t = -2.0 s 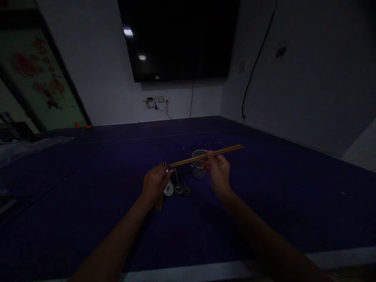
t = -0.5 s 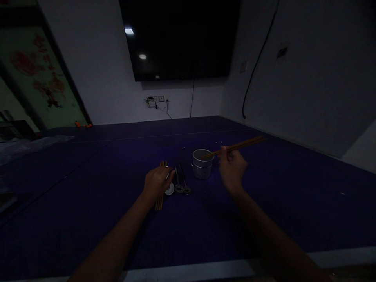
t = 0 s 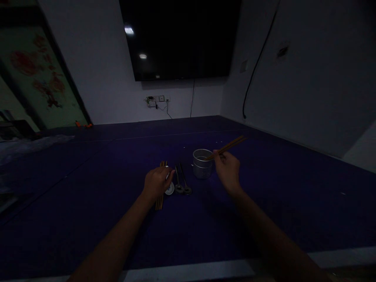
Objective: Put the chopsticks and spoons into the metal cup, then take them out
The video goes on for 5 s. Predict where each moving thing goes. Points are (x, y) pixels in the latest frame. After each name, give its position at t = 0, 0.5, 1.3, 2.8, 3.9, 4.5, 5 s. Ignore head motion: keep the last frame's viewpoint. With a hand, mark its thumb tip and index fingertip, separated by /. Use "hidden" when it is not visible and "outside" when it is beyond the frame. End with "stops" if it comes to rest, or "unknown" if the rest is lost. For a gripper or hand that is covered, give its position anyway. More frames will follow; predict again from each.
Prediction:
left hand: (173, 172)/(171, 173) (172, 172)/(170, 174) (172, 172)/(170, 173) (170, 170)/(167, 174) (168, 171)/(166, 173) (159, 173)/(156, 177) (160, 176)/(157, 180)
right hand: (214, 150)/(212, 156) (211, 153)/(210, 160) (211, 152)/(209, 154) (216, 150)/(216, 152) (220, 147)/(218, 149) (184, 173)/(185, 178) (185, 180)/(185, 184)

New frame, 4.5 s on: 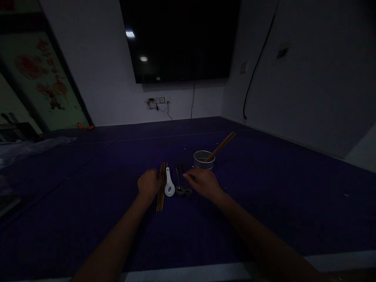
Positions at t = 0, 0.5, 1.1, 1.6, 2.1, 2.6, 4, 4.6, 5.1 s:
right hand: (185, 175)/(185, 180) (185, 182)/(185, 185) stops

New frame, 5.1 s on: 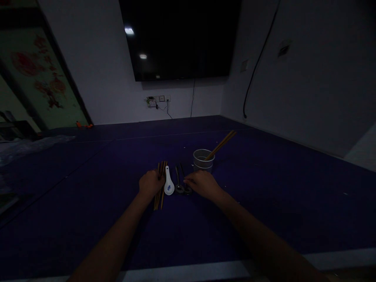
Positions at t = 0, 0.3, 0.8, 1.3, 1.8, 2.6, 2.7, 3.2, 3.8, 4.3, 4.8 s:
pair of wooden chopsticks: (159, 186) (159, 186) (159, 186) (159, 186) (157, 186) (156, 184) (156, 184) (156, 182) (172, 169) (185, 174) (189, 168)
left hand: (164, 177)/(159, 179) (165, 177)/(159, 179) (163, 178)/(158, 179) (164, 178)/(158, 180) (164, 178)/(158, 180) (162, 178)/(158, 179) (162, 178)/(158, 179) (160, 177)/(157, 179) (173, 164)/(174, 170) (186, 173)/(185, 180) (191, 181)/(186, 188)
right hand: (185, 181)/(186, 186) (185, 181)/(187, 186) (185, 181)/(187, 186) (185, 181)/(187, 186) (185, 181)/(187, 186) (185, 181)/(187, 186) (185, 181)/(187, 186) (185, 181)/(187, 186) (184, 170)/(184, 180) (183, 168)/(186, 178) (188, 163)/(190, 171)

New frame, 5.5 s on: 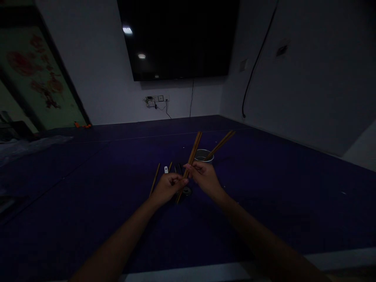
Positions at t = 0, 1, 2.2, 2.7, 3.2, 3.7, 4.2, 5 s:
pair of wooden chopsticks: (189, 167) (239, 140) (230, 143) (227, 144) (224, 144) (222, 145) stops
left hand: (189, 180)/(186, 186) (161, 163)/(159, 172) (161, 166)/(160, 173) stops
right hand: (185, 166)/(189, 174) (227, 141)/(225, 149) (220, 147)/(218, 154) (218, 148)/(217, 153) (215, 150)/(214, 154) (213, 151)/(212, 157) (212, 152)/(213, 157) (215, 151)/(214, 158)

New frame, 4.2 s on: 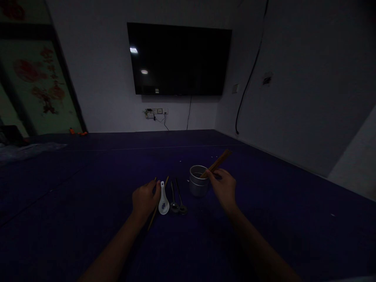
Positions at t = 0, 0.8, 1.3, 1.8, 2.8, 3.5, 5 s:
pair of wooden chopsticks: (158, 204) (158, 204) (158, 204) (158, 204) (155, 204) (155, 204) (148, 204)
left hand: (159, 183)/(156, 187) (159, 183)/(156, 187) (159, 183)/(156, 189) (153, 187)/(148, 192) (160, 195)/(155, 200) (161, 196)/(156, 201) (153, 196)/(148, 197)
right hand: (207, 170)/(208, 175) (210, 169)/(210, 176) (210, 169)/(209, 175) (210, 169)/(209, 173) (177, 198)/(180, 201) (173, 209)/(173, 207) (174, 208)/(174, 207)

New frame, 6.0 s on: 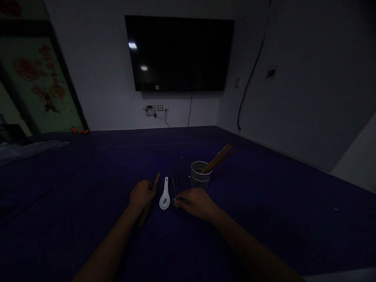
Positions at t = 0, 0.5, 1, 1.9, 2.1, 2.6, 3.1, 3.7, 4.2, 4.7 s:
pair of wooden chopsticks: (149, 200) (150, 199) (150, 199) (152, 199) (151, 199) (152, 199) (152, 199) (152, 199) (150, 198) (151, 191)

